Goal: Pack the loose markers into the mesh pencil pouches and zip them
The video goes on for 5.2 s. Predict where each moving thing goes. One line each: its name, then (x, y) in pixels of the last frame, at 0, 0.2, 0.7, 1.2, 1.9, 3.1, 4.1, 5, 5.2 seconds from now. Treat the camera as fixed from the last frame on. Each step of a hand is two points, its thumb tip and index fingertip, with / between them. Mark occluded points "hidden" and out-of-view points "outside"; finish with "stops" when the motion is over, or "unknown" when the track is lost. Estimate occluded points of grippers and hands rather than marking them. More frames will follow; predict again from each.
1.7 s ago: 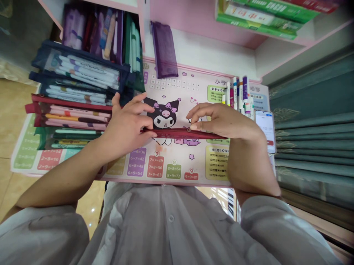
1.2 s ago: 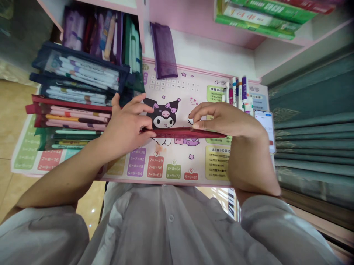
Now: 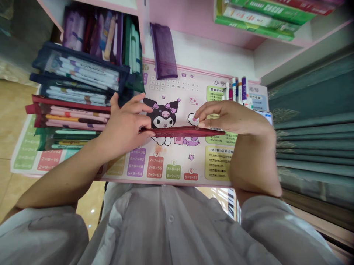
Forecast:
red mesh pencil pouch: (185, 132) (185, 132) (185, 132) (184, 131) (183, 130) (181, 127) (180, 118) (170, 125) (169, 132)
left hand: (152, 130)/(145, 135) (153, 130)/(144, 135) (152, 130)/(143, 135) (152, 131)/(144, 135) (152, 130)/(143, 135) (150, 128)/(141, 133) (151, 128)/(141, 135) (165, 123)/(159, 130) (166, 121)/(154, 128)
right hand: (197, 124)/(199, 125) (197, 125)/(199, 125) (199, 124)/(201, 124) (203, 122)/(205, 123) (206, 121)/(207, 120) (213, 118)/(214, 118) (214, 101)/(215, 101) (175, 111)/(185, 122) (172, 119)/(181, 127)

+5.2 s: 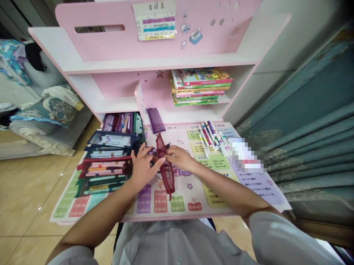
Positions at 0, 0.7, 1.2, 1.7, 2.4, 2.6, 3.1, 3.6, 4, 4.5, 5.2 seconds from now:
white marker with yellow band: (203, 145) (203, 145) (197, 143) (166, 165) (165, 167) stops
white marker with gray band: (205, 140) (205, 140) (205, 140) (205, 140) (205, 140) (205, 140) (203, 137) (202, 135) (177, 145) (164, 162) (168, 167)
right hand: (165, 156)/(172, 160) (197, 139)/(199, 139) (199, 145)/(202, 144) (167, 162)/(170, 167) (165, 165)/(167, 168) (165, 167)/(166, 167) (201, 135)/(204, 133) (200, 141)/(205, 140) (179, 147)/(180, 150) (167, 165)/(169, 168) (164, 161)/(166, 160)

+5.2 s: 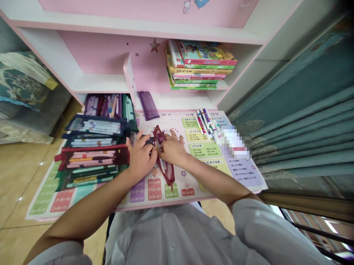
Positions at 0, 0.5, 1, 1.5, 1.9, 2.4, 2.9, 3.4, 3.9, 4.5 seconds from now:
white marker: hidden hidden (198, 122) (183, 128) (164, 151) (160, 153) stops
purple marker: (207, 119) (207, 119) (207, 119) (207, 119) (207, 119) (207, 119) (207, 119) (206, 119) (187, 120) (161, 150)
right hand: (158, 150)/(160, 149) (194, 121)/(194, 119) (199, 125)/(201, 121) (181, 126)/(182, 129) (162, 154)/(166, 156) (159, 153)/(160, 152) (207, 116)/(211, 115) (206, 122)/(213, 118) (192, 122)/(192, 127) (162, 157)/(161, 151)

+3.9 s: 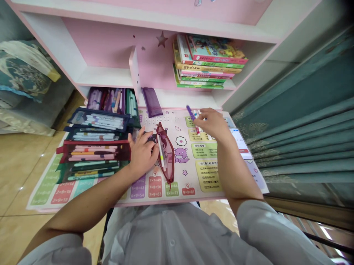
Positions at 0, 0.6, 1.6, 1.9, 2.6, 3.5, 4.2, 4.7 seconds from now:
purple marker: (193, 119) (164, 147) stops
magenta marker: (205, 125) (205, 125) (205, 125) (193, 123) (164, 147) (163, 154) stops
white marker with light blue band: (207, 123) (207, 123) (207, 123) (207, 123) (207, 123) hidden (190, 124) (171, 137)
right hand: (196, 121)/(196, 126) (164, 155)/(163, 148) (195, 126)/(199, 121) (190, 125)/(194, 122) (164, 151)/(167, 153) (192, 120)/(194, 119) (190, 125)/(192, 123) (172, 140)/(175, 145)

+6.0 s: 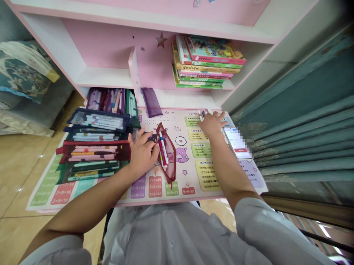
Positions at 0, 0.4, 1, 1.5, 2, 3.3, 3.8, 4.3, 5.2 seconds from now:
white marker with orange band: (200, 116) (200, 118) (183, 128) (165, 147) (164, 148) hidden hidden hidden hidden
white marker with pale cap: hidden hidden hidden (206, 127) (206, 127) (204, 129) (187, 132) (167, 149) (161, 154)
right hand: (200, 122)/(206, 117) (200, 123)/(204, 121) (182, 129)/(183, 131) (168, 154)/(173, 156) (164, 154)/(165, 153) (201, 125)/(207, 121) (185, 128)/(188, 131) (165, 145)/(168, 148) (204, 122)/(209, 118)

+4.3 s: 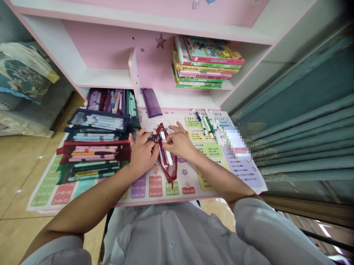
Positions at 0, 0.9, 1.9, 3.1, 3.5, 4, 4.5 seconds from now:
red mesh pencil pouch: (167, 153) (167, 153) (167, 153) (165, 155) (162, 161) (166, 141) (167, 139)
marker with dark blue cap: (201, 123) (201, 123) (189, 130) (164, 152) hidden hidden hidden
left hand: (157, 144)/(156, 151) (156, 144)/(155, 151) (156, 144)/(155, 151) (158, 145)/(158, 149) (166, 145)/(164, 149) (163, 138)/(165, 142) (165, 138)/(166, 141)
right hand: (164, 145)/(168, 148) (204, 122)/(208, 118) (188, 132)/(192, 136) (171, 143)/(167, 145) (173, 144)/(172, 148) (179, 145)/(177, 136) (188, 139)/(190, 137)

